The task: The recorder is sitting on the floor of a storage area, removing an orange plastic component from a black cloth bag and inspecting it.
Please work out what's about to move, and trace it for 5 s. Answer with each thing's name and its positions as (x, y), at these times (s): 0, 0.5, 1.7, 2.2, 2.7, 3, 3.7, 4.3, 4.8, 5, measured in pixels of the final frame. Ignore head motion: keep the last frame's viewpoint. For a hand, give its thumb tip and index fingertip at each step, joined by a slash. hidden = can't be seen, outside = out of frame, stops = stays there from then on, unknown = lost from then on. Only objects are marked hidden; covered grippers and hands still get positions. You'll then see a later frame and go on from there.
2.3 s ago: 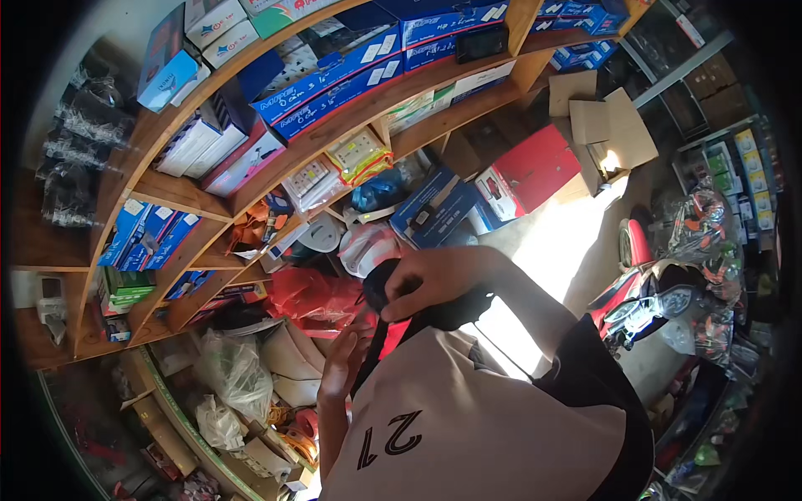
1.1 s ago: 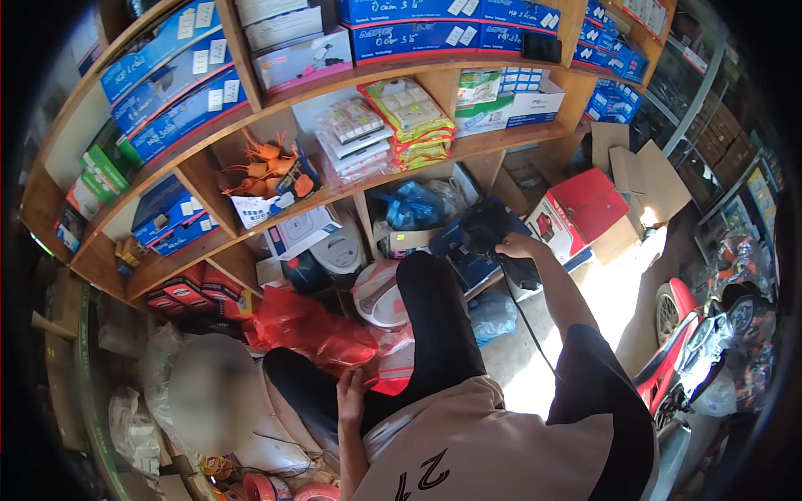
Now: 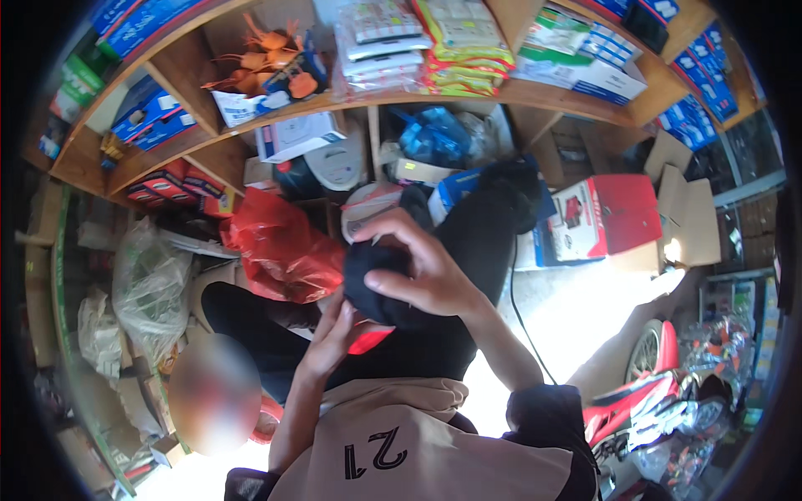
black cloth: (376, 282) (354, 108) (320, 184) (349, 169) (344, 238) (374, 171) (334, 177) (367, 152) (327, 175) (353, 156)
orange lamp socket with wires: hidden hidden (257, 175) (230, 187) (266, 192) (306, 168) (301, 178) (216, 183) (269, 170) (244, 182)
left hand: (349, 303)/(362, 279) (271, 140)/(290, 134) (258, 178)/(273, 160) (213, 196)/(242, 170) (252, 189)/(277, 181) (289, 180)/(317, 167) (321, 193)/(306, 181) (202, 190)/(211, 168) (283, 156)/(259, 166) (266, 166)/(241, 185)
right hand: (373, 280)/(364, 243) (364, 77)/(345, 75) (319, 138)/(309, 136) (341, 133)/(342, 148) (315, 187)/(321, 199) (392, 155)/(371, 147) (320, 162)/(308, 171) (429, 123)/(378, 121) (323, 188)/(321, 162) (362, 125)/(355, 117)

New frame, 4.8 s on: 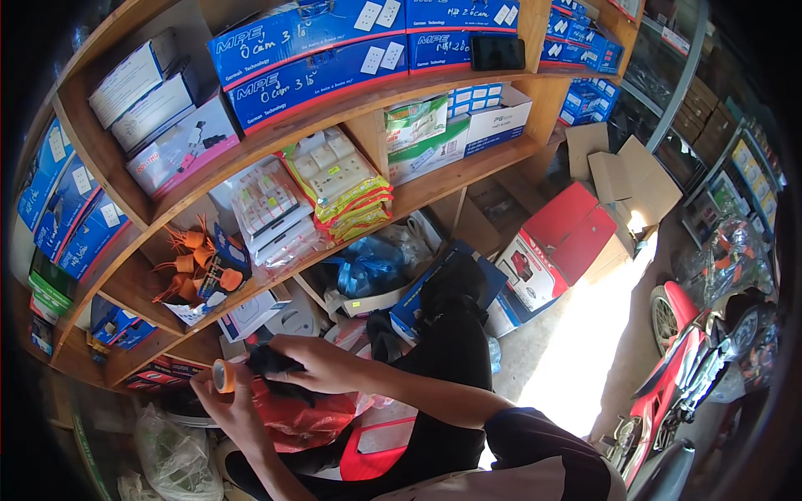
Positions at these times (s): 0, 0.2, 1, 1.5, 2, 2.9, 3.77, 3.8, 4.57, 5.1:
black cloth: (276, 367) (286, 349) (278, 411) (271, 372) (299, 331) (286, 388) (279, 386) (281, 383) (280, 350) (286, 401)
orange lamp socket with wires: (231, 377) (217, 390) (235, 390) (218, 392) (224, 393) (246, 371) (220, 380) (213, 379) (227, 371) (194, 383)
left hand: (235, 365)/(223, 374) (228, 375)/(216, 390) (234, 387)/(231, 379) (209, 384)/(214, 388) (198, 383)/(217, 376) (263, 367)/(247, 357) (208, 363)/(223, 379) (201, 362)/(218, 377) (205, 382)/(218, 348) (176, 394)/(185, 368)
right hand: (276, 379)/(267, 357) (279, 325)/(276, 310) (270, 402)/(259, 387) (271, 367)/(270, 352) (305, 301)/(285, 308) (272, 381)/(262, 375) (277, 386)/(275, 374) (281, 382)/(281, 370) (286, 373)/(257, 341) (317, 391)/(274, 382)

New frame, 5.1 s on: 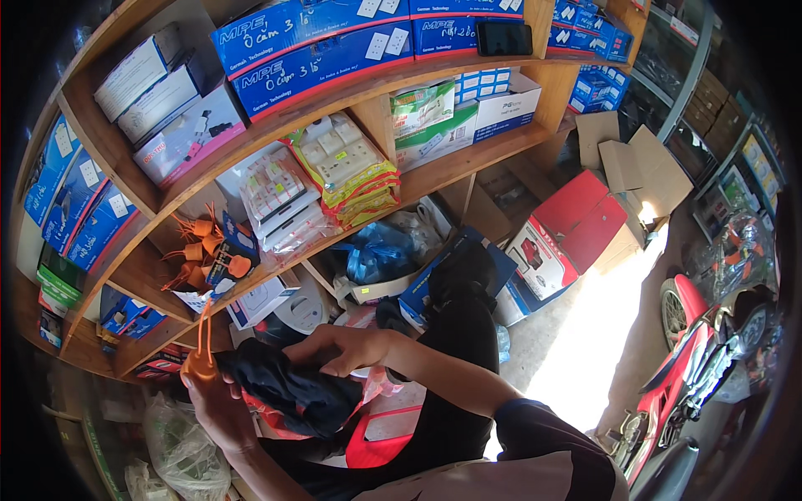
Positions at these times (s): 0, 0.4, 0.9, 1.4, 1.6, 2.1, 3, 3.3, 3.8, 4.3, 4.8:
black cloth: (291, 386) (331, 421) (284, 388) (297, 325) (309, 331) (322, 337) (304, 323) (307, 321) (316, 341) (328, 321) (328, 325)
orange lamp socket with wires: (200, 368) (259, 384) (376, 398) (327, 372) (258, 361) (272, 377) (272, 364) (268, 363) (264, 355) (285, 333) (289, 338)
left hand: (182, 380)/(192, 354) (271, 398)/(252, 359) (406, 404)/(372, 379) (348, 383)/(306, 353) (258, 368)/(241, 348) (261, 374)/(266, 346) (260, 346)/(260, 339) (257, 347)/(259, 340) (248, 343)/(256, 336) (282, 311)/(283, 313) (269, 320)/(296, 332)
right hand: (321, 375)/(279, 367) (310, 411)/(310, 412) (324, 419)/(303, 416) (302, 366)/(285, 353) (297, 341)/(286, 326) (298, 356)/(279, 335) (293, 337)/(278, 314) (306, 329)/(291, 306) (325, 342)/(318, 331) (305, 311)/(299, 304) (303, 317)/(298, 314)

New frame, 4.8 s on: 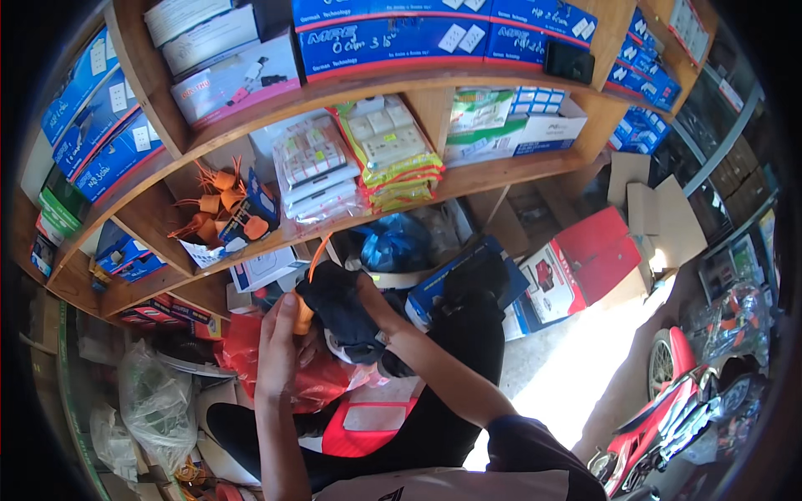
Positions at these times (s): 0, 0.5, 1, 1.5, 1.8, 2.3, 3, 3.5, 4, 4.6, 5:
black cloth: (341, 307) (336, 294) (368, 276) (345, 301) (346, 306) (339, 305) (347, 303) (344, 298) (356, 292) (348, 285) (334, 284)
orange lamp socket with wires: (301, 313) (302, 313) (299, 323) (297, 314) (302, 319) (298, 319) (300, 321) (300, 314) (310, 319) (289, 326) (265, 329)
left hand: (284, 291)/(308, 308) (319, 310)/(305, 306) (308, 319)/(303, 318) (320, 315)/(290, 297) (297, 304)/(314, 307) (312, 310)/(304, 301) (324, 324)/(299, 301) (308, 311)/(306, 300) (330, 321)/(306, 305) (297, 330)/(293, 317) (242, 323)/(280, 318)
right hand: (317, 293)/(312, 289) (316, 282)/(310, 283) (345, 258)/(337, 246) (317, 297)/(316, 291) (318, 292)/(315, 295) (316, 304)/(307, 293) (310, 305)/(307, 289) (318, 297)/(311, 292) (337, 274)/(328, 267) (335, 270)/(323, 258) (313, 286)/(307, 277)

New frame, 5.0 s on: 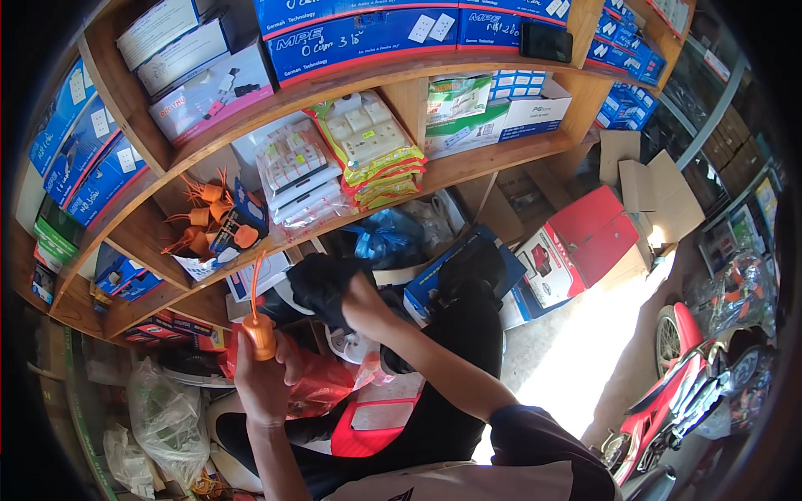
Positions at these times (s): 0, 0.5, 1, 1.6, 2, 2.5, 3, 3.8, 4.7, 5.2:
black cloth: (323, 286) (321, 308) (330, 293) (331, 297) (319, 310) (317, 306) (315, 312) (309, 322) (317, 294) (349, 299)
orange lamp socket with wires: (259, 336) (283, 332) (293, 327) (273, 322) (276, 331) (270, 326) (271, 340) (274, 309) (320, 307) (326, 304)
left hand: (237, 331)/(273, 324) (258, 310)/(295, 324) (299, 321)/(289, 320) (248, 319)/(286, 310) (256, 323)/(282, 314) (251, 322)/(276, 316) (248, 335)/(271, 324) (241, 300)/(262, 300) (323, 304)/(309, 292) (322, 295)/(317, 293)
right hand: (303, 289)/(296, 281) (300, 315)/(289, 302) (322, 268)/(313, 276) (311, 321)/(303, 300) (311, 334)/(297, 310) (305, 329)/(293, 300) (298, 334)/(287, 307) (288, 335)/(275, 295) (328, 271)/(311, 291) (347, 276)/(334, 290)

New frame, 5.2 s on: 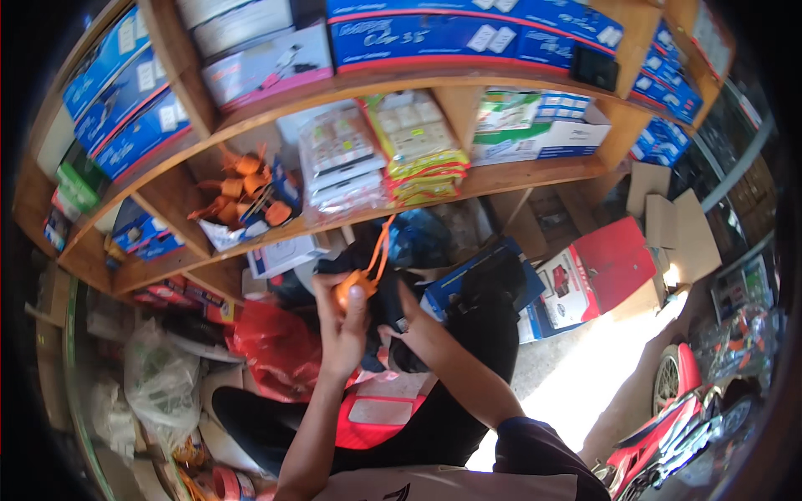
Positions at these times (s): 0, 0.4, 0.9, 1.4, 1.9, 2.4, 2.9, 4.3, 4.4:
black cloth: (373, 291) (375, 276) (363, 288) (347, 293) (359, 284) (343, 309) (345, 295) (392, 278) (396, 276)
orange lamp socket with wires: (355, 291) (335, 260) (322, 311) (313, 305) (312, 319) (319, 336) (291, 366) (322, 378) (308, 367)
left hand: (353, 282)/(347, 279) (304, 231)/(340, 258) (317, 239)/(335, 267) (310, 250)/(326, 292) (308, 283)/(319, 295) (317, 304)/(319, 294) (274, 333)/(297, 326) (322, 345)/(322, 318) (294, 331)/(305, 315)
right hand: (376, 267)/(360, 279) (365, 248)/(346, 248) (351, 306)/(342, 286) (339, 304)/(326, 279) (354, 303)/(337, 285) (356, 317)/(327, 293) (356, 289)/(354, 272) (377, 279)/(359, 259) (378, 278)/(359, 258)

